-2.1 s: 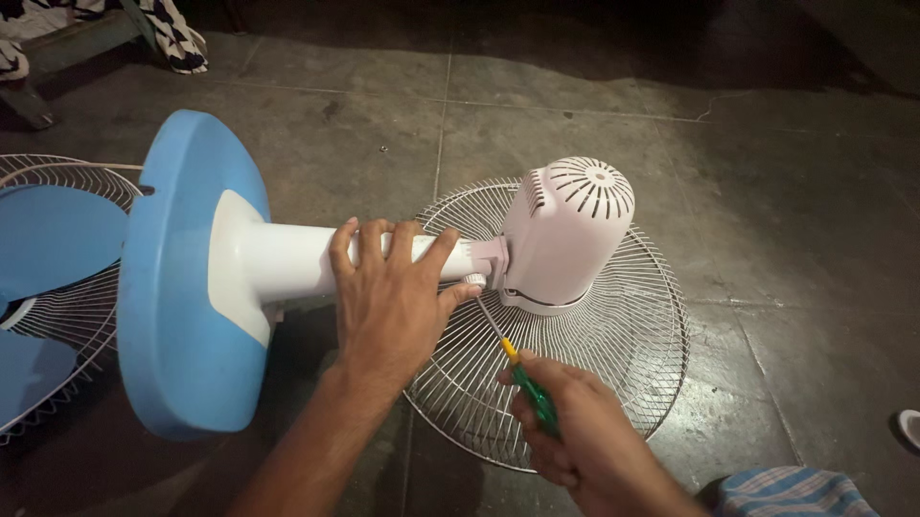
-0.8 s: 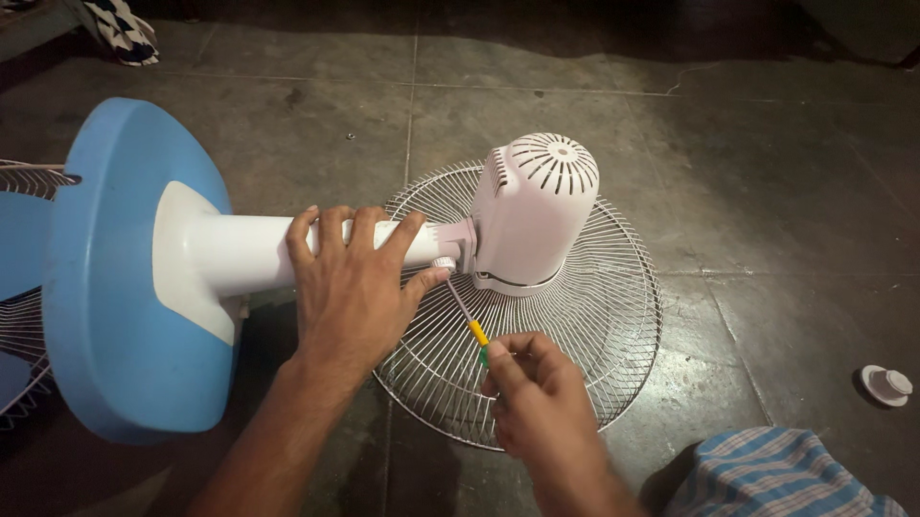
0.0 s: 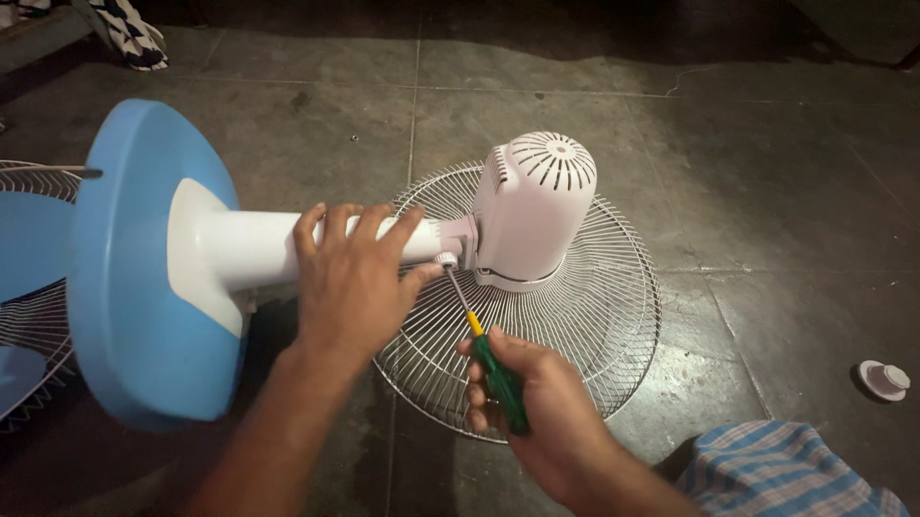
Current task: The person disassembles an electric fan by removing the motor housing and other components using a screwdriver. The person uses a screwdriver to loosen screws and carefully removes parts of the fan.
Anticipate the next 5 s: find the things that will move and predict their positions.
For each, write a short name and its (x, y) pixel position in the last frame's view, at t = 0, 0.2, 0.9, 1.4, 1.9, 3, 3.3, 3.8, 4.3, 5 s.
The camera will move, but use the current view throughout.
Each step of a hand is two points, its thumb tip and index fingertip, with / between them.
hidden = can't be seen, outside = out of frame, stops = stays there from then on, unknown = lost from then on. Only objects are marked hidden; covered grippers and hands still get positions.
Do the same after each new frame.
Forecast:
left hand: (438, 273)/(415, 212) (400, 265)/(374, 199) (378, 306)/(340, 215) (378, 298)/(336, 218) (360, 284)/(345, 213) (359, 290)/(344, 216) (357, 290)/(343, 215) (360, 290)/(345, 214) (361, 291)/(344, 215) (391, 294)/(353, 213)
right hand: (498, 335)/(463, 352) (500, 340)/(465, 355) (492, 336)/(470, 355) (478, 337)/(478, 351) (493, 332)/(458, 340) (490, 345)/(473, 347) (482, 345)/(483, 339) (502, 343)/(463, 348) (478, 346)/(484, 342) (500, 340)/(458, 348)

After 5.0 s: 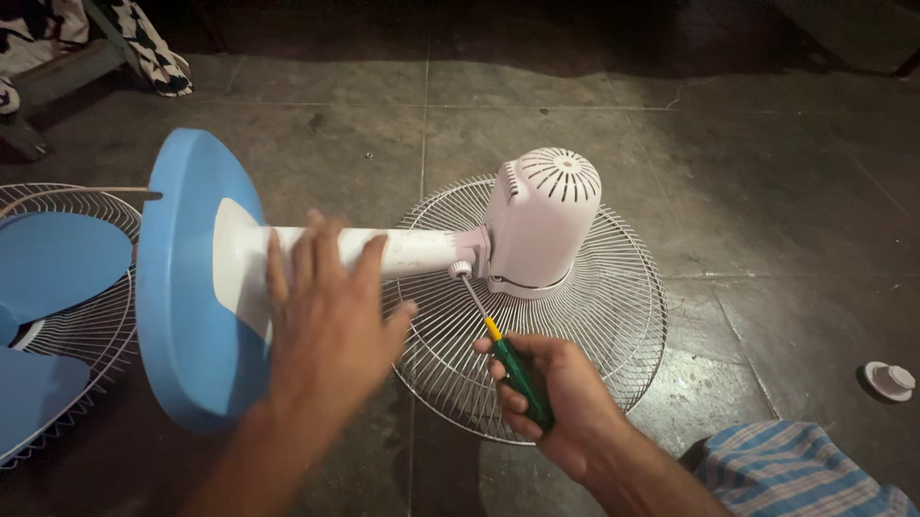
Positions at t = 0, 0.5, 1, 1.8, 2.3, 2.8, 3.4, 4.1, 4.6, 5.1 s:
left hand: (415, 300)/(379, 225) (535, 320)/(503, 269) (565, 278)/(530, 231) (549, 318)/(522, 253) (416, 325)/(388, 212) (424, 326)/(383, 224) stops
right hand: (517, 342)/(478, 350) (517, 341)/(482, 348) (516, 335)/(483, 354) (512, 333)/(482, 349) (499, 331)/(486, 350) (513, 337)/(481, 350) (496, 331)/(480, 358) (485, 343)/(498, 351) (504, 339)/(484, 354) (492, 343)/(497, 345)

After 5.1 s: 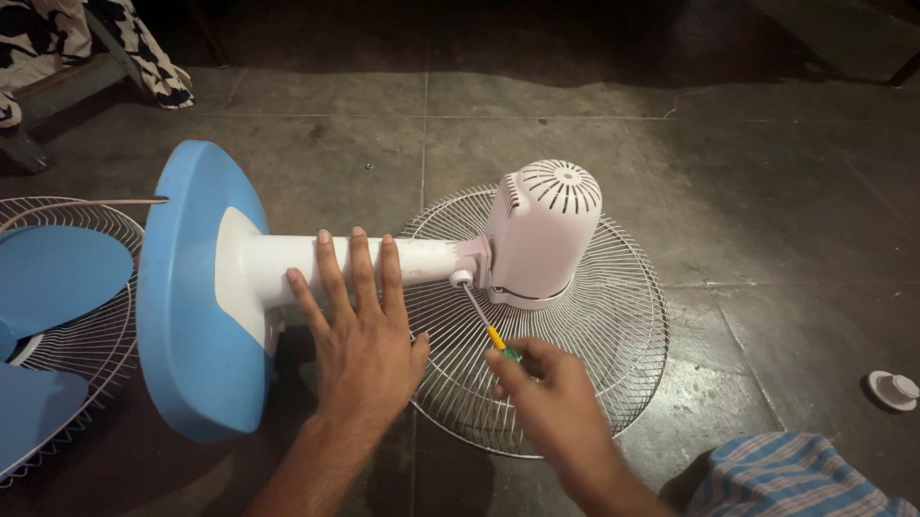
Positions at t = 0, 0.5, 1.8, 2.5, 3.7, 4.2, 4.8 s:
right hand: (492, 353)/(498, 356) (491, 352)/(503, 351) (507, 341)/(489, 370) (479, 365)/(496, 348) (494, 336)/(474, 366) (499, 348)/(477, 355) (511, 334)/(464, 358)

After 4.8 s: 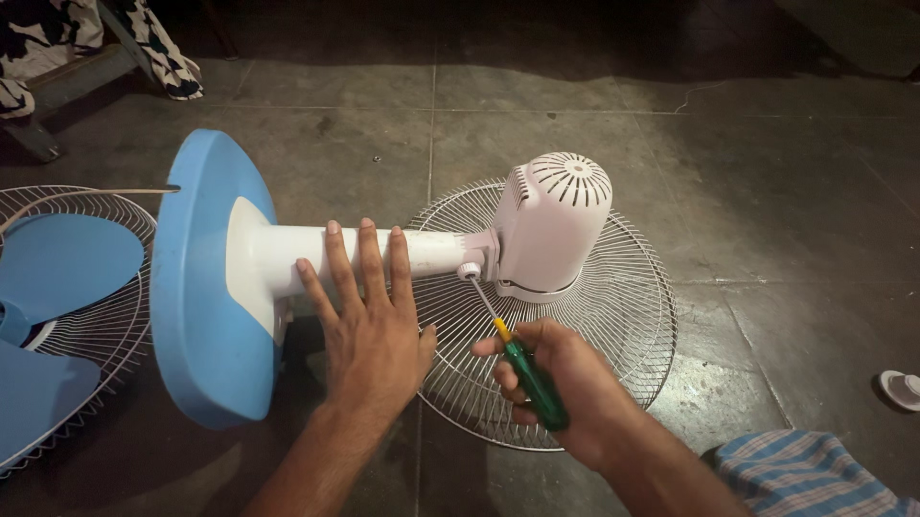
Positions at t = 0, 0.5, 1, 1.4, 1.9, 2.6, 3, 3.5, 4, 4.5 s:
left hand: (432, 332)/(392, 229) (434, 331)/(394, 230) (433, 332)/(394, 230) (433, 333)/(394, 229) (434, 331)/(394, 229) (433, 333)/(392, 231) (433, 333)/(394, 230) (433, 332)/(393, 230) (433, 332)/(394, 231) (445, 332)/(430, 231)
right hand: (523, 329)/(475, 352) (495, 340)/(484, 353) (499, 341)/(483, 360) (512, 340)/(484, 354) (487, 360)/(505, 354) (512, 345)/(487, 353) (489, 353)/(510, 332) (518, 340)/(488, 356) (481, 364)/(506, 352) (527, 331)/(490, 349)

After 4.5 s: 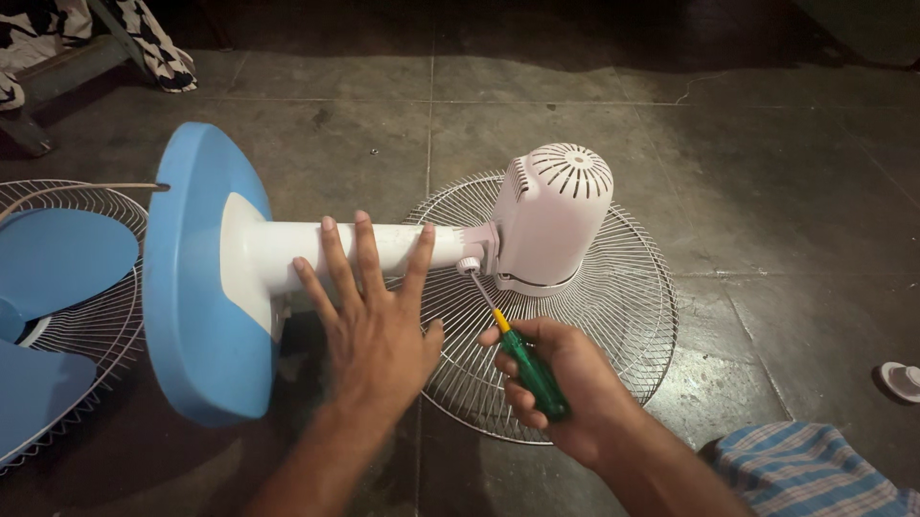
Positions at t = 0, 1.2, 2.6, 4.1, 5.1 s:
left hand: (440, 328)/(423, 225) (459, 349)/(470, 260) (425, 318)/(404, 220) stops
right hand: (523, 327)/(486, 345) (521, 321)/(483, 350) (498, 345)/(513, 330) (524, 338)/(497, 352) (531, 327)/(480, 348)

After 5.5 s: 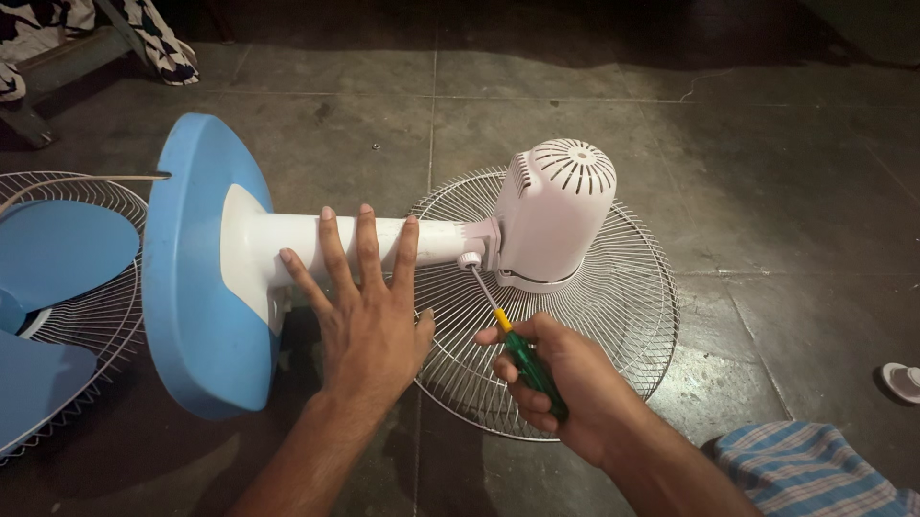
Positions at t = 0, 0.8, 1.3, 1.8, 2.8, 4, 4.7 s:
right hand: (524, 331)/(482, 344) (501, 338)/(486, 352) (516, 326)/(491, 338) (489, 348)/(510, 313) (501, 351)/(510, 322) (498, 347)/(507, 313) (531, 325)/(487, 337)

